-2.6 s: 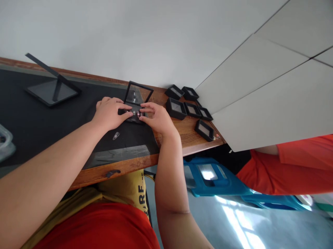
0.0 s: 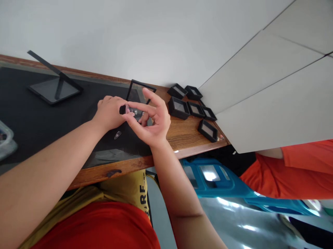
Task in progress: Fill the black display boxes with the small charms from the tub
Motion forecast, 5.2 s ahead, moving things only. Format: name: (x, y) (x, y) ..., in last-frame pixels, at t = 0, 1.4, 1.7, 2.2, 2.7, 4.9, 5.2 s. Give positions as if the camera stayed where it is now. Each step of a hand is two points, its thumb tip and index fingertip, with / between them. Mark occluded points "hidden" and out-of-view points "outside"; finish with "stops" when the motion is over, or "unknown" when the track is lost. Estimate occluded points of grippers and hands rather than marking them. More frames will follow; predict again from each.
pink glittery nail charm: (129, 110) (140, 112) stops
blue-green nail charm: hidden hidden hidden hidden hidden (70, 59) (153, 101)
right hand: (124, 114)/(134, 91) (139, 115)/(140, 105) (143, 113)/(143, 103) (144, 117)/(144, 110) (143, 117)/(143, 108) (72, 72)/(73, 64) (150, 103)/(153, 99)

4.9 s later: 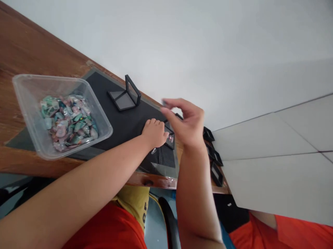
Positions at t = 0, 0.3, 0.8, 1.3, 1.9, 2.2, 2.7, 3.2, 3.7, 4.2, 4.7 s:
blue-green nail charm: (164, 102) (184, 135) (178, 143) (175, 145) (174, 146) (172, 147) (172, 146) (168, 145) (170, 143) (166, 142) (171, 143)
right hand: (162, 110)/(161, 103) (182, 136)/(183, 133) (178, 142)/(177, 141) (174, 144)/(174, 143) (173, 146)/(173, 144) (171, 146)/(171, 144) (171, 145)/(171, 144) (167, 145)/(168, 145) (168, 143)/(169, 143) (165, 143)/(165, 143) (170, 144)/(170, 144)

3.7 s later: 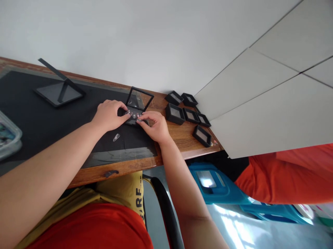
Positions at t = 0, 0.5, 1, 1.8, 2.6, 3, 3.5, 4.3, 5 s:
blue-green nail charm: (138, 120) (134, 121) (139, 120) (142, 120) (140, 120) (139, 120) (141, 117) (140, 112) (140, 115)
left hand: (129, 115)/(126, 111) (128, 115)/(126, 111) (128, 115)/(126, 111) (128, 114)/(125, 109) (128, 112)/(125, 109) (127, 111)/(125, 105) (140, 116)/(139, 116) (142, 114)/(138, 114) (139, 114)/(136, 114)
right hand: (136, 120)/(137, 121) (133, 122)/(133, 122) (137, 121)/(139, 121) (141, 120)/(142, 120) (139, 120)/(140, 120) (138, 120)/(138, 119) (140, 118)/(139, 117) (138, 120)/(136, 109) (136, 119)/(136, 111)

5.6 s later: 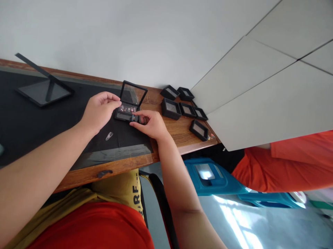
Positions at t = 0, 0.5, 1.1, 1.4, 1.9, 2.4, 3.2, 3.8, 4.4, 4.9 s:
left hand: (121, 103)/(120, 102) (117, 105)/(117, 105) (120, 109)/(120, 111) (121, 108)/(120, 109) (121, 110)/(121, 112) (122, 111)/(122, 112) (121, 113)/(122, 112) (125, 114)/(125, 112) stops

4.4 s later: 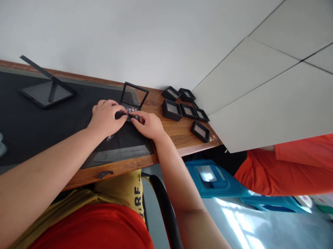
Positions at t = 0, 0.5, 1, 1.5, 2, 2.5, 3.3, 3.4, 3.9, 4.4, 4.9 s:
left hand: (125, 115)/(126, 114) (126, 115)/(127, 112) (122, 112)/(121, 107) (122, 110)/(121, 111) (123, 112)/(123, 112) (122, 112)/(123, 109) (126, 115)/(126, 116) (127, 116)/(127, 117) (131, 121)/(130, 116) (132, 121)/(132, 118) (132, 122)/(133, 119)
right hand: (132, 120)/(129, 114) (132, 120)/(129, 113) (133, 120)/(130, 113) (134, 119)/(133, 112) (135, 119)/(136, 117) (135, 119)/(137, 120) (134, 119)/(133, 120) (133, 120)/(132, 121) (136, 119)/(134, 115) (135, 121)/(135, 119) (135, 122)/(137, 122)

